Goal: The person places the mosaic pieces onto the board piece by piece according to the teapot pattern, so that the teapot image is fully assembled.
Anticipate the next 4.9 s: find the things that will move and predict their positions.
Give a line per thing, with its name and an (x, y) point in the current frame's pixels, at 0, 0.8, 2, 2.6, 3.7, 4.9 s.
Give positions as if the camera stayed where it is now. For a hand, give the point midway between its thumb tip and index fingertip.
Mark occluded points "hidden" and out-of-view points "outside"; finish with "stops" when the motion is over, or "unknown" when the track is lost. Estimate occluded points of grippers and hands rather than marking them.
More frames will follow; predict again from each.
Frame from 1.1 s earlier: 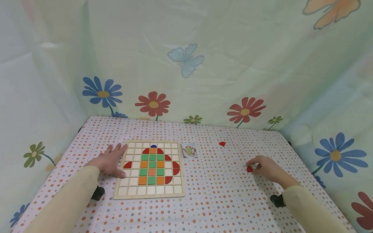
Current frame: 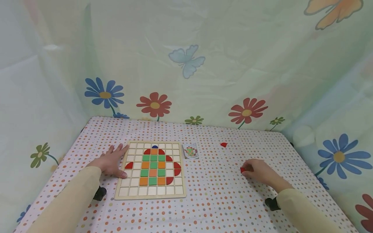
red quarter-circle mosaic piece: (242, 170) (185, 157) (137, 162) (135, 163) stops
right hand: (251, 172) (193, 160) (149, 165) (146, 165) (146, 161) (220, 140)

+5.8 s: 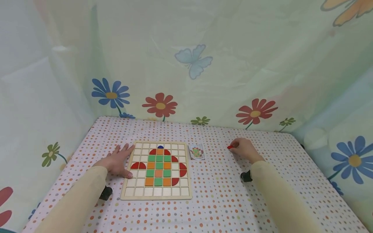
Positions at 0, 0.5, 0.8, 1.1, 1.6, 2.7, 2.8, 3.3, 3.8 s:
red quarter-circle mosaic piece: (230, 147) (232, 149) (231, 149) (231, 149) (230, 150) (176, 154) (171, 155) (146, 169) (140, 173)
right hand: (239, 148) (242, 147) (243, 147) (242, 148) (239, 152) (185, 157) (180, 158) (156, 170) (151, 177)

